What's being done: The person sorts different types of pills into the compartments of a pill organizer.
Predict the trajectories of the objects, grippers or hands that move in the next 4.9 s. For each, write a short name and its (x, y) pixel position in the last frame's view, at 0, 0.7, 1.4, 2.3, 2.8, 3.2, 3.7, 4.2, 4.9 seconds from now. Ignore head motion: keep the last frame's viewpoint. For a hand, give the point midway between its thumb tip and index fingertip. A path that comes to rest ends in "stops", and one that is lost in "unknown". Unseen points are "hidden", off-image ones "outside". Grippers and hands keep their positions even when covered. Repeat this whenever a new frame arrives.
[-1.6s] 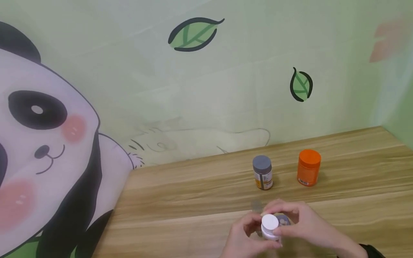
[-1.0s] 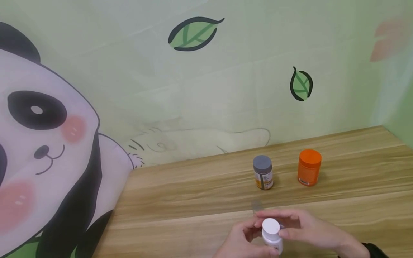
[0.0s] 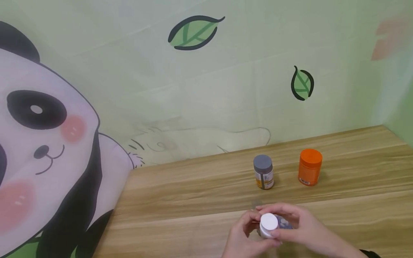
small white pill bottle: (268, 231) (267, 230) (267, 230) (269, 232) (269, 231) (269, 233) (274, 240) (270, 235) (271, 236)
left hand: (265, 222) (265, 218) (267, 219) (267, 221) (266, 223) (266, 223) (271, 231) (268, 228) (268, 226)
right hand: (259, 214) (259, 211) (260, 213) (260, 212) (260, 218) (261, 218) (265, 220) stops

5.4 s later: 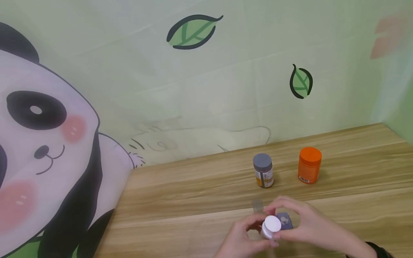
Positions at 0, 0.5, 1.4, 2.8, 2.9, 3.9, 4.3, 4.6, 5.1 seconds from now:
small white pill bottle: (270, 232) (271, 233) (271, 233) (267, 228) (266, 227) (260, 223) (260, 224) (259, 223) (260, 220)
white bottle cap: (273, 224) (274, 224) (273, 224) (289, 206) (294, 202) (318, 209) (320, 211) stops
left hand: (268, 221) (269, 224) (268, 224) (265, 221) (263, 220) (258, 217) (257, 218) (257, 216) (258, 213)
right hand: (262, 216) (264, 219) (264, 223) (276, 200) (281, 196) (304, 204) (306, 206) (304, 204) (263, 208)

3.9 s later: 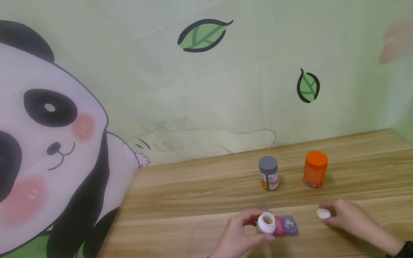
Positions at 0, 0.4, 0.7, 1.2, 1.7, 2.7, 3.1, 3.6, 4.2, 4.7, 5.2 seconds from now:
small white pill bottle: (266, 224) (266, 225) (265, 224) (266, 222) (265, 218) (282, 214) (284, 218) (281, 218) (279, 218) (277, 218) (276, 216)
left hand: (264, 218) (263, 219) (262, 218) (263, 214) (259, 212) (251, 211) (252, 217) (257, 219) (259, 220) stops
right hand: (309, 208) (311, 210) (309, 207) (269, 209) (257, 210) (271, 208) (272, 212) (270, 212) (269, 211) stops

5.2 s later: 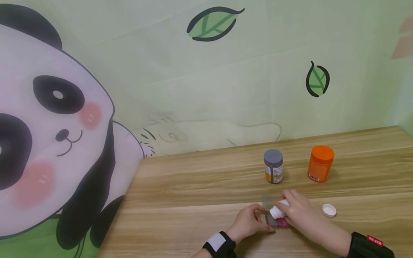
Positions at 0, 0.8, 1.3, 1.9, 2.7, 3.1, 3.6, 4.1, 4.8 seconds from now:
small white pill bottle: (279, 209) (278, 209) (276, 210) (274, 212) (272, 213) (271, 213) (277, 208) (281, 208) (278, 212)
left hand: (263, 214) (263, 214) (263, 214) (263, 214) (263, 213) (263, 214) (263, 214) (257, 210) (272, 205)
right hand: (270, 203) (271, 200) (267, 201) (264, 204) (263, 204) (262, 205) (268, 202) (268, 202) (269, 205)

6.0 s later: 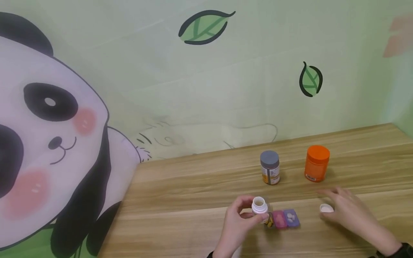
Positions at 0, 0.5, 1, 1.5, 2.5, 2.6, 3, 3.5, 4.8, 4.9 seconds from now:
small white pill bottle: (260, 208) (261, 210) (263, 211) (267, 214) (272, 220) (273, 221) (274, 224) (277, 228) (279, 233) (279, 234)
white bottle cap: (327, 209) (327, 210) (324, 209) (296, 197) (273, 211) (273, 213) (275, 216) (278, 220) (279, 224) (280, 225)
left hand: (256, 200) (257, 202) (259, 204) (263, 206) (267, 212) (268, 212) (270, 214) (272, 219) (273, 221) (273, 222)
right hand: (306, 197) (309, 204) (307, 202) (283, 190) (265, 203) (266, 205) (266, 207) (270, 212) (268, 215) (269, 217)

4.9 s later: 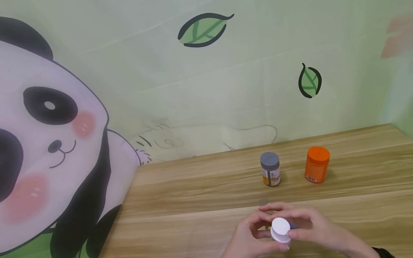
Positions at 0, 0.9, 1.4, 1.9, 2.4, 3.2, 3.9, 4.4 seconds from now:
small white pill bottle: (280, 236) (274, 227) (280, 232) (282, 235) (277, 229) (279, 231) (276, 228) (274, 230)
white bottle cap: (281, 226) (276, 220) (279, 219) (282, 222) (278, 222) (279, 223) (277, 220) (275, 222)
left hand: (274, 224) (270, 217) (274, 219) stops
right hand: (269, 219) (266, 214) (270, 209) (272, 213) (270, 216) (270, 216) (266, 213) (266, 216)

